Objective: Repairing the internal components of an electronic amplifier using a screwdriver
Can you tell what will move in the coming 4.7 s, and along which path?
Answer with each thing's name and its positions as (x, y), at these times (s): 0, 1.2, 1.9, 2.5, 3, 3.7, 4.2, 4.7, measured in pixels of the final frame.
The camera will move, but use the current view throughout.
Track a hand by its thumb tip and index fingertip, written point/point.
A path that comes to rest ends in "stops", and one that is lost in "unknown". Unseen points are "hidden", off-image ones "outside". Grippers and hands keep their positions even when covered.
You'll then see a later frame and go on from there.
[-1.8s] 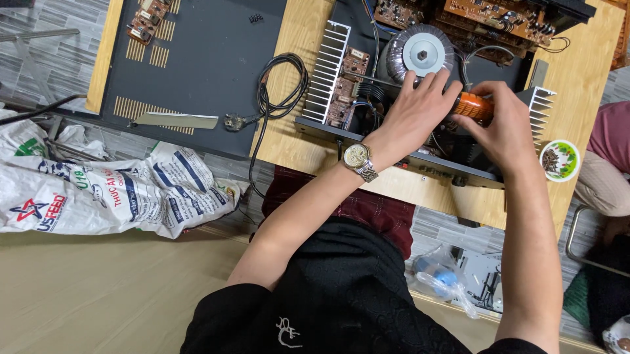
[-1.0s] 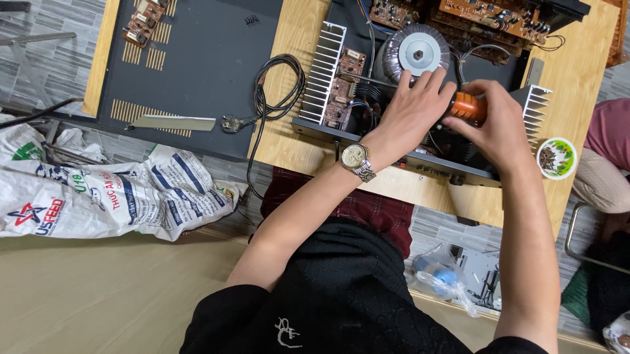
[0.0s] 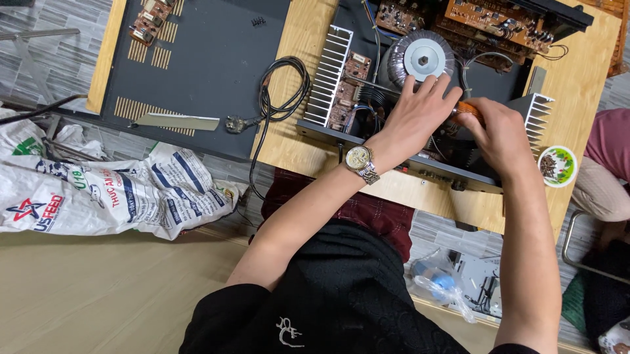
right hand: (461, 118)/(466, 105) (462, 118)/(474, 96) (462, 119)/(482, 96) (460, 113)/(469, 102) (455, 125)/(473, 101) (456, 123)/(469, 105) (451, 124)/(467, 100) (453, 124)/(472, 100)

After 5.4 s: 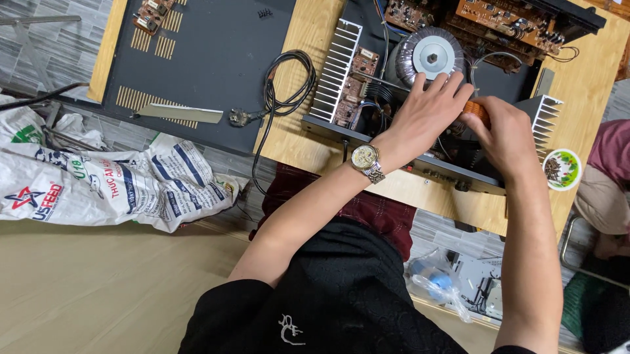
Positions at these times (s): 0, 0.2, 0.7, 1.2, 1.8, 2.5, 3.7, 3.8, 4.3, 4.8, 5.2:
orange-handled screwdriver: (472, 109) (471, 108) (470, 109) (471, 110) (472, 108) (472, 107) (469, 112) (470, 114) (483, 80) (483, 86) (483, 90)
left hand: (437, 109)/(463, 87) (441, 109)/(462, 90) (433, 111)/(458, 94) (435, 112)/(458, 93) (437, 111)/(459, 93) (436, 111)/(456, 94) (441, 112)/(459, 95) (441, 114)/(462, 96) (428, 108)/(468, 64) (448, 113)/(470, 74) (453, 113)/(469, 77)
right hand: (462, 119)/(475, 105) (467, 115)/(475, 107) (463, 119)/(476, 102) (461, 122)/(477, 101) (464, 117)/(476, 102) (468, 115)/(473, 103) (456, 126)/(472, 97) (459, 126)/(472, 100) (471, 88)/(481, 62) (471, 95)/(483, 69) (471, 99)/(481, 71)

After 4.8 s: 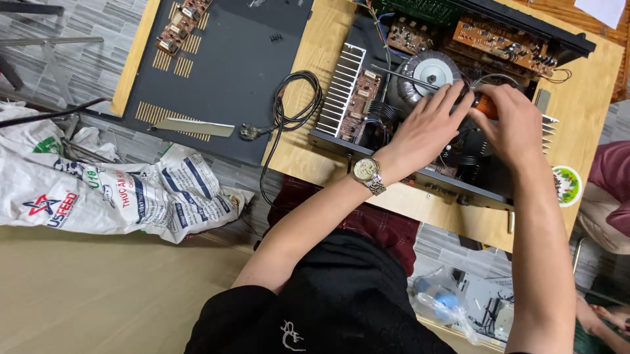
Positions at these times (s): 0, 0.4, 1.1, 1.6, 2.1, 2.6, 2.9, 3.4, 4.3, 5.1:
right hand: (471, 112)/(482, 87) (471, 115)/(480, 89) (467, 119)/(489, 90) (472, 111)/(488, 95) (469, 121)/(493, 97) (469, 118)/(502, 93) (475, 112)/(490, 103) (468, 120)/(501, 94) (478, 104)/(493, 96) (469, 120)/(491, 98)

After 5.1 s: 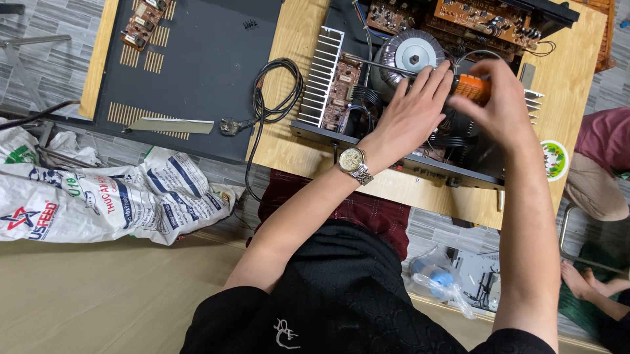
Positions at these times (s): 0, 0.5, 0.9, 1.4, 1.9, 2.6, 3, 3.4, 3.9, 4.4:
right hand: (454, 97)/(475, 73) (451, 101)/(480, 69) (458, 96)/(478, 72) (457, 101)/(485, 70) (456, 99)/(486, 67) (465, 94)/(490, 66) (458, 98)/(488, 67) (459, 98)/(491, 67) (461, 92)/(489, 64) (455, 104)/(482, 72)

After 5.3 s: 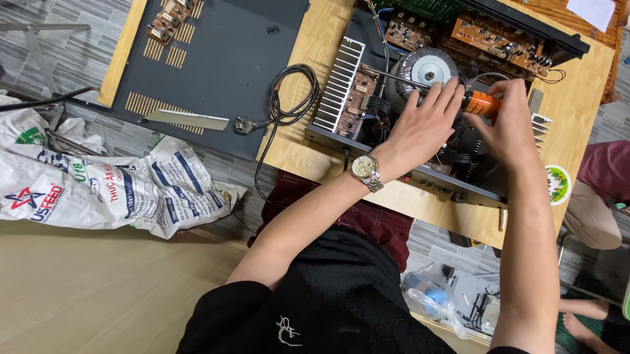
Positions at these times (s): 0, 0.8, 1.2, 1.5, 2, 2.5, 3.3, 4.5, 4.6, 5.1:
orange-handled screwdriver: (475, 102) (477, 98) (475, 100) (476, 102) (474, 106) (471, 114) (478, 100) stops

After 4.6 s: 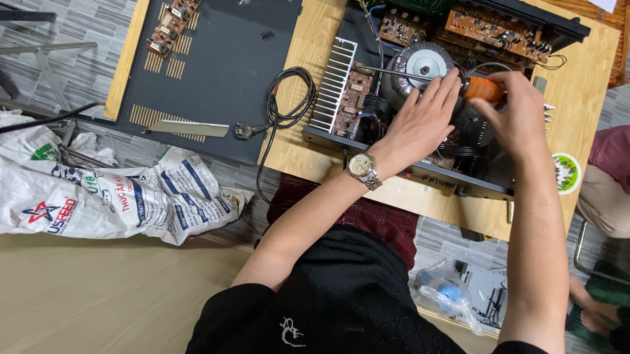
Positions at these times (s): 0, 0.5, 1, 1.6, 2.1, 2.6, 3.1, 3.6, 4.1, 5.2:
right hand: (475, 104)/(493, 78) (471, 103)/(493, 76) (470, 109)/(494, 80) (475, 103)/(490, 84) (470, 102)/(493, 76) (470, 103)/(488, 82) (467, 105)/(479, 85) (469, 105)/(480, 83) (469, 105)/(482, 82) (466, 110)/(493, 82)

